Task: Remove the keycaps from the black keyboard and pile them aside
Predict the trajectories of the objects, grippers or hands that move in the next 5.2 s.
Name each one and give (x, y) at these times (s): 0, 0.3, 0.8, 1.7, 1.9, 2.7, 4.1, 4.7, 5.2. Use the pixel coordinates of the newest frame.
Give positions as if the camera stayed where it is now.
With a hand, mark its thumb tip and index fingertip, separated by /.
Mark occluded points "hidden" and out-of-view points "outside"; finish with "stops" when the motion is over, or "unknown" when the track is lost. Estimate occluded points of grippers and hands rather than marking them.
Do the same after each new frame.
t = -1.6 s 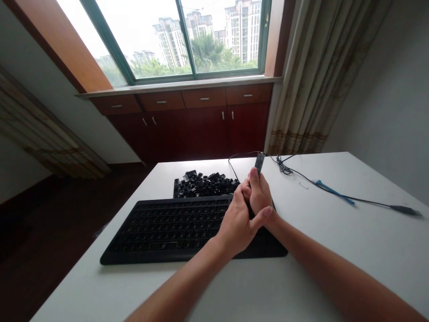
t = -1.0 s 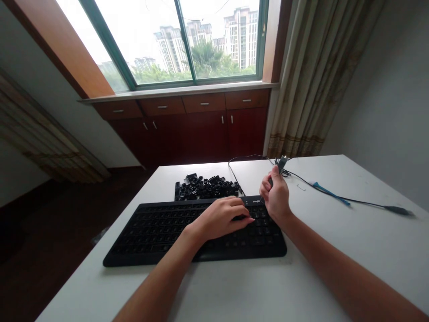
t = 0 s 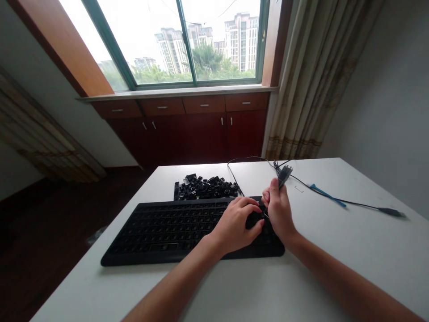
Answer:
dark gray keycap puller: (281, 182) (269, 185) (257, 180) (273, 176) (280, 177) (269, 182) (272, 176) (278, 181) (271, 179)
left hand: (263, 222)/(264, 214) (261, 221)/(263, 216) (249, 210)/(252, 199) (279, 232)/(264, 196) (272, 232)/(263, 205) (268, 234)/(264, 215) (280, 233)/(262, 194) (243, 199)/(243, 195) (249, 216)/(255, 214)
right hand: (274, 179)/(270, 192) (261, 187)/(260, 194) (250, 183)/(250, 192) (269, 174)/(264, 190) (277, 172)/(273, 188) (262, 181)/(260, 192) (268, 179)/(263, 196) (277, 174)/(272, 191) (266, 176)/(264, 191)

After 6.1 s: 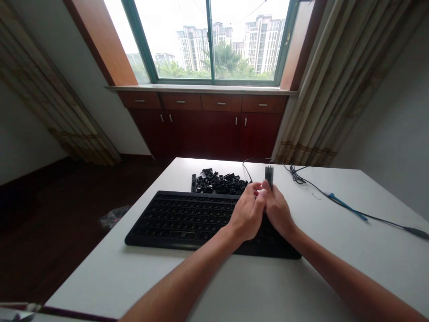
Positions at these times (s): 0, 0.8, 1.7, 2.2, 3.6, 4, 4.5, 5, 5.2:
dark gray keycap puller: (269, 180) hidden (293, 180) (284, 182) (275, 179) (269, 177) (273, 178) (277, 179) (285, 179)
left hand: (266, 195)/(268, 189) (292, 222)/(282, 190) (265, 223)/(254, 225) (256, 211)/(259, 205) (265, 227)/(258, 200) (269, 207)/(260, 185) (283, 216)/(265, 187) (283, 215)/(268, 188) (288, 235)/(270, 191)

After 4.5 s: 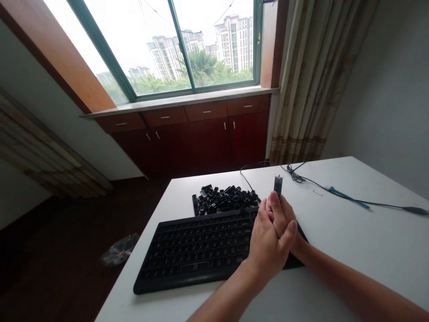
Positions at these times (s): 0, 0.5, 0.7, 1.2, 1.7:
dark gray keycap puller: (274, 188) (278, 188) (286, 187) (298, 184) (287, 186)
left hand: (292, 225)/(268, 197) (292, 224)/(270, 197) (300, 243)/(273, 200) (277, 228)/(281, 228) (282, 240)/(272, 204)

